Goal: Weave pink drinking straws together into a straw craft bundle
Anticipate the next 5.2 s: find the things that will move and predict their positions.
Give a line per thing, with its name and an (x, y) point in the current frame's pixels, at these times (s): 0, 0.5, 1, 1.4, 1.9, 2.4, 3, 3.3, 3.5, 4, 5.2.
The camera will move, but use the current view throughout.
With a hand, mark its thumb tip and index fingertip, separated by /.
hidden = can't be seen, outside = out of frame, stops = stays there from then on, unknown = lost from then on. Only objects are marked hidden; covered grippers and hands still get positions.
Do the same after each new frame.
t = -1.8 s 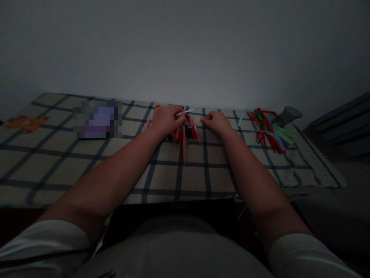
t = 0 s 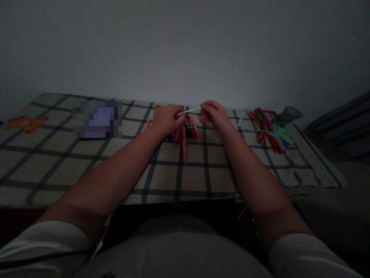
thin white pen refill: (191, 110) (192, 111) (194, 108) (202, 103) (202, 106) (202, 109) (202, 110) (201, 108) (204, 103) (200, 104) (196, 109)
left hand: (183, 115)/(182, 118) (184, 115)/(184, 118) (186, 116)/(186, 117) (185, 113)/(186, 110) (189, 113)/(188, 109) (188, 113)/(188, 109) (187, 110)/(186, 109) (188, 110)/(186, 108) (188, 111)/(188, 107) (189, 114)/(190, 111) (189, 115)/(189, 115)
right hand: (198, 106)/(201, 108) (191, 114)/(190, 114) (194, 102)/(194, 106) (205, 93)/(204, 100) (204, 92)/(207, 101) (202, 94)/(205, 103) (200, 94)/(205, 103) (202, 94)/(204, 102) (207, 92)/(207, 98) (203, 92)/(206, 101) (191, 108)/(195, 111)

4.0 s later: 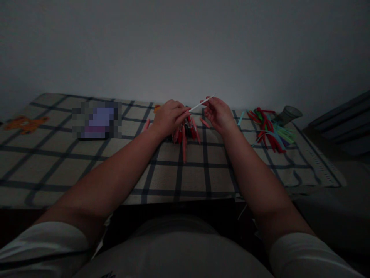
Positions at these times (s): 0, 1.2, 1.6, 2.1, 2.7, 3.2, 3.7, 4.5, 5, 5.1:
thin white pen refill: (200, 103) (195, 109) (195, 109) (192, 110) (193, 110) (192, 110) (192, 110) (194, 109) (194, 105) (194, 106)
right hand: (203, 92)/(205, 101) (191, 108)/(195, 111) (192, 110)/(194, 112) (190, 111)/(192, 113) (196, 98)/(198, 104) (195, 99)/(196, 104) (193, 101)/(195, 106) (190, 109)/(191, 109) (204, 119)/(202, 120) (202, 120)/(202, 122)

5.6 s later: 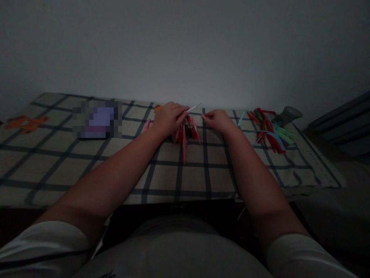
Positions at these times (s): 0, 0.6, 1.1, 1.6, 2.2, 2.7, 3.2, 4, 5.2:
pink pen upper barrel: (206, 118) (208, 102) (205, 105) (204, 105) (201, 107) (195, 110) stops
right hand: (202, 117)/(202, 121) (207, 97)/(214, 102) (204, 100)/(211, 104) (201, 99)/(210, 105) (196, 104)/(205, 107) (193, 108)/(201, 109) (192, 111)/(199, 110) (192, 108)/(203, 117) (197, 109)/(201, 114)

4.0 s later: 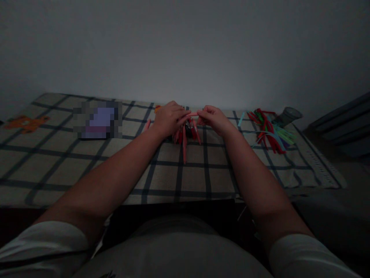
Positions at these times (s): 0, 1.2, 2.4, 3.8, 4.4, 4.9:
right hand: (192, 109)/(203, 117) (197, 110)/(202, 114) (196, 108)/(202, 113) (194, 107)/(202, 116) (194, 103)/(200, 117) (196, 101)/(203, 117)

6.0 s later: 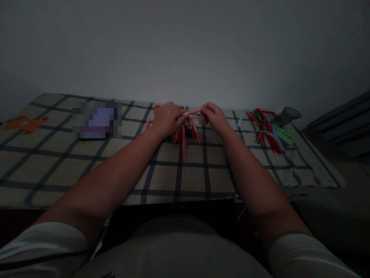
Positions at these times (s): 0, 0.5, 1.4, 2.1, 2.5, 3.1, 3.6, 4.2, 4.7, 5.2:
pink pen front barrel: (186, 114) (186, 114) (185, 115) (192, 128) (195, 128) (203, 127) (202, 122) (199, 118) stops
pink pen upper barrel: (196, 111) (196, 111) (196, 105) (199, 109) (200, 108) (201, 109) (203, 105) (201, 104) stops
left hand: (187, 115)/(187, 113) (187, 115)/(187, 114) (188, 114)/(184, 118) (190, 119)/(185, 124) (190, 119)/(185, 125) (191, 121)/(185, 126) (192, 125)/(194, 121) (194, 134)/(200, 126) stops
right hand: (198, 107)/(202, 115) (196, 105)/(203, 115) (190, 104)/(196, 114) (193, 103)/(198, 115) (192, 102)/(200, 113) (196, 109)/(201, 112) (196, 101)/(202, 110) (193, 97)/(197, 108) stops

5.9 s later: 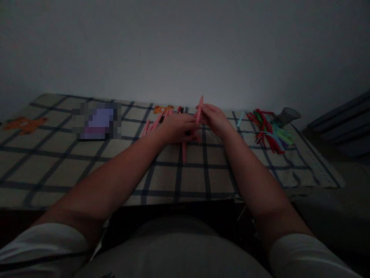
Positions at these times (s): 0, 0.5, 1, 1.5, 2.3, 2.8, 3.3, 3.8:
pink pen front barrel: (198, 118) (199, 118) (208, 122) (222, 134) (221, 134) (225, 132) (229, 129) (229, 129)
pink pen upper barrel: (201, 103) (202, 103) (207, 106) (215, 122) (218, 119) (222, 120) (225, 121) (225, 121)
left hand: (191, 134)/(198, 129) (192, 136)/(200, 128) (193, 133)/(201, 124) (192, 130)/(199, 123) (192, 129)/(199, 123) (190, 126)/(196, 119) (188, 122)/(193, 113) (188, 122)/(193, 112)
right hand: (194, 99)/(196, 110) (195, 98)/(196, 109) (204, 104)/(205, 112) (212, 117)/(215, 123) (215, 122)/(217, 120) (201, 120)/(201, 120) (197, 124)/(192, 123) (199, 125)/(195, 123)

